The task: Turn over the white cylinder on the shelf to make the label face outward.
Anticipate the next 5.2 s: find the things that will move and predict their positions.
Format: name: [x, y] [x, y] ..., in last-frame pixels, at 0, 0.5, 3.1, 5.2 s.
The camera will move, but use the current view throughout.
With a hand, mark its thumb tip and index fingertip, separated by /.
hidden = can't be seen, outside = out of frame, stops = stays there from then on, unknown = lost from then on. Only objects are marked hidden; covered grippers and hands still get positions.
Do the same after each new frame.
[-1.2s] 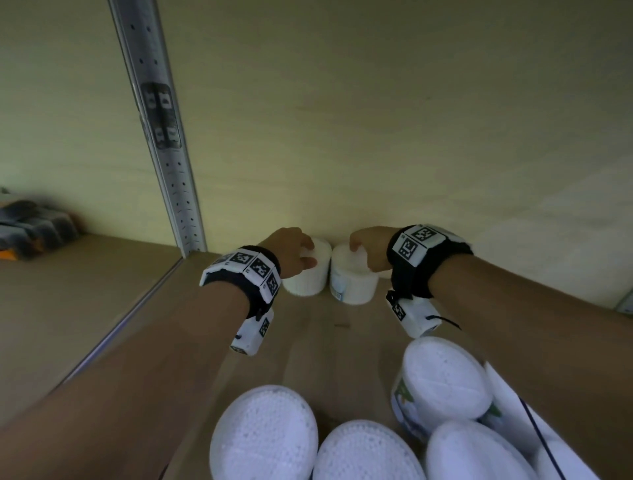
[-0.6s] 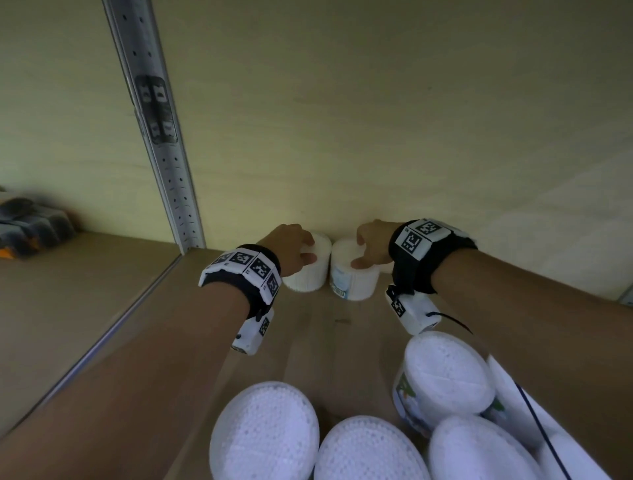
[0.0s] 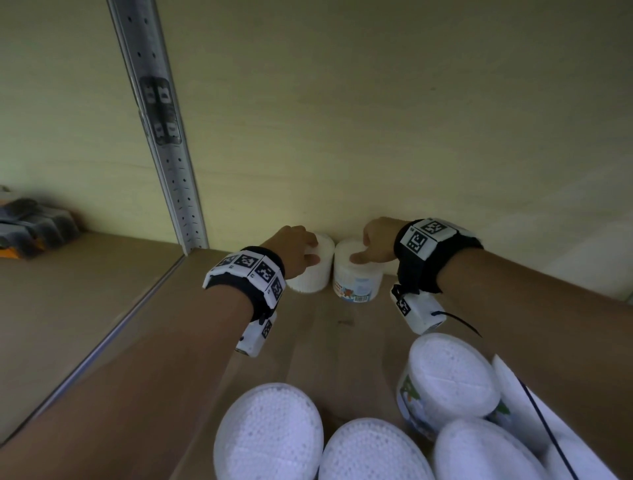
white cylindrical tub with colorful label: [312, 266] [311, 266] [311, 267] [307, 286]
white cylindrical tub with colorful label: [357, 272] [357, 273] [357, 273] [358, 294]
left hand: [317, 257]/[313, 239] [317, 257]/[313, 239] [313, 253]/[322, 237] [316, 274]/[322, 257]
right hand: [347, 258]/[374, 257] [365, 262]/[360, 241] [354, 259]/[368, 250] [360, 285]/[364, 266]

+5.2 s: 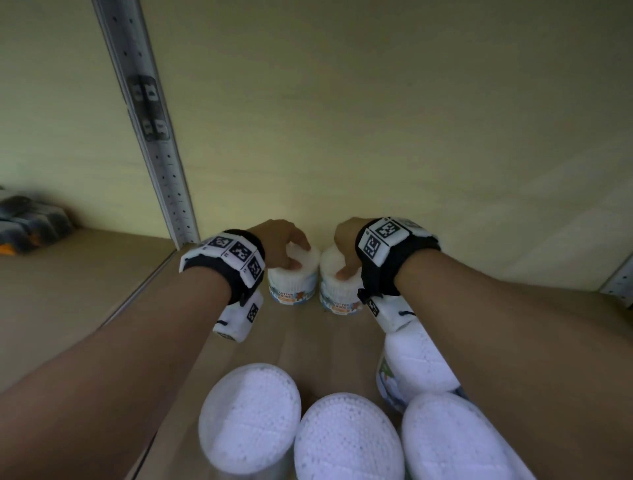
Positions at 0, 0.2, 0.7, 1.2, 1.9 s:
white cylindrical tub with colorful label: [293, 276] [287, 298] [273, 343] [279, 348] [278, 346]
white cylindrical tub with colorful label: [341, 283] [338, 306] [337, 338] [335, 357] [336, 357]
left hand: [301, 265]/[308, 248] [295, 286]/[305, 265] [283, 340]/[293, 307] [284, 376]/[291, 318] [271, 398]/[287, 325]
right hand: [343, 275]/[346, 256] [328, 304]/[355, 284] [318, 346]/[342, 305] [329, 398]/[352, 331] [352, 412]/[340, 330]

